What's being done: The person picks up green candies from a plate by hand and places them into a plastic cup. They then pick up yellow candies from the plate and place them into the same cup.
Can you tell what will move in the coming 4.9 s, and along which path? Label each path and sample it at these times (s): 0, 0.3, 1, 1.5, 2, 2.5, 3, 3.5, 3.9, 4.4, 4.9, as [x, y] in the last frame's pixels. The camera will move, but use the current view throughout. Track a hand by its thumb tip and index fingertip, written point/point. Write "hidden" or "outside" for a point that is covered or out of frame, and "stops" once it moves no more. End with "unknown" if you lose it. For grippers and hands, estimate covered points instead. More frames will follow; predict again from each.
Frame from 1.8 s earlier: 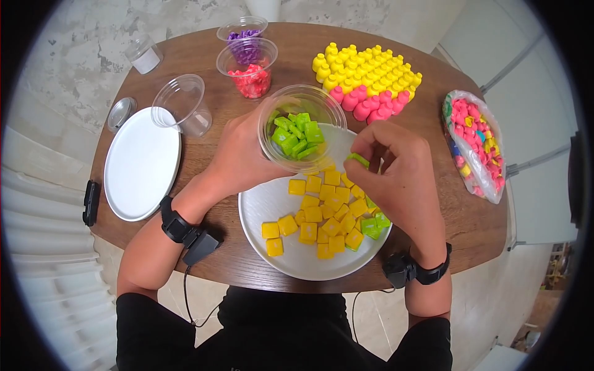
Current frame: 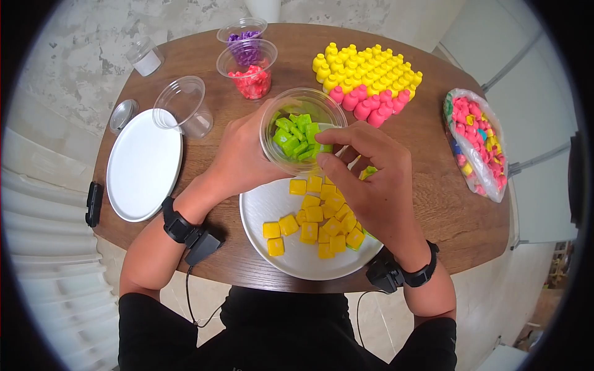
left hand: [304, 163]/[298, 103] [305, 165]/[298, 103] [306, 165]/[299, 104] [305, 165]/[299, 104] [306, 164]/[299, 104] [305, 166]/[299, 103] [306, 174]/[297, 91] [308, 174]/[305, 101] [302, 172]/[304, 108] [297, 170]/[301, 110] [304, 167]/[298, 109]

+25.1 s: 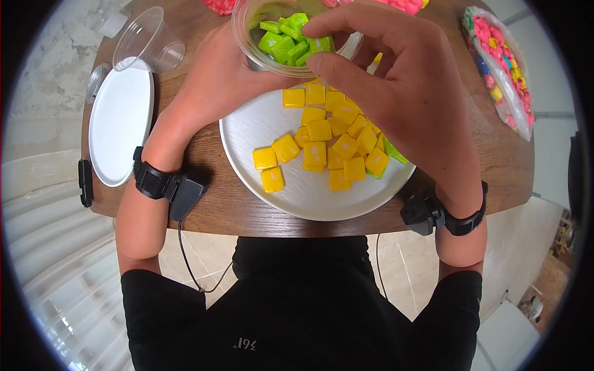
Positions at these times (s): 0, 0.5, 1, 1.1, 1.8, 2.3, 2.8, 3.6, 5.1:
green wrapped square candy: [394, 151] [394, 151] [394, 151] [394, 151] [394, 151] [394, 151] [393, 146] [319, 10] hidden
left hand: [291, 75]/[289, 7] [291, 73]/[289, 8] [290, 75]/[288, 7] [290, 76]/[289, 9] [300, 74]/[288, 3] stops

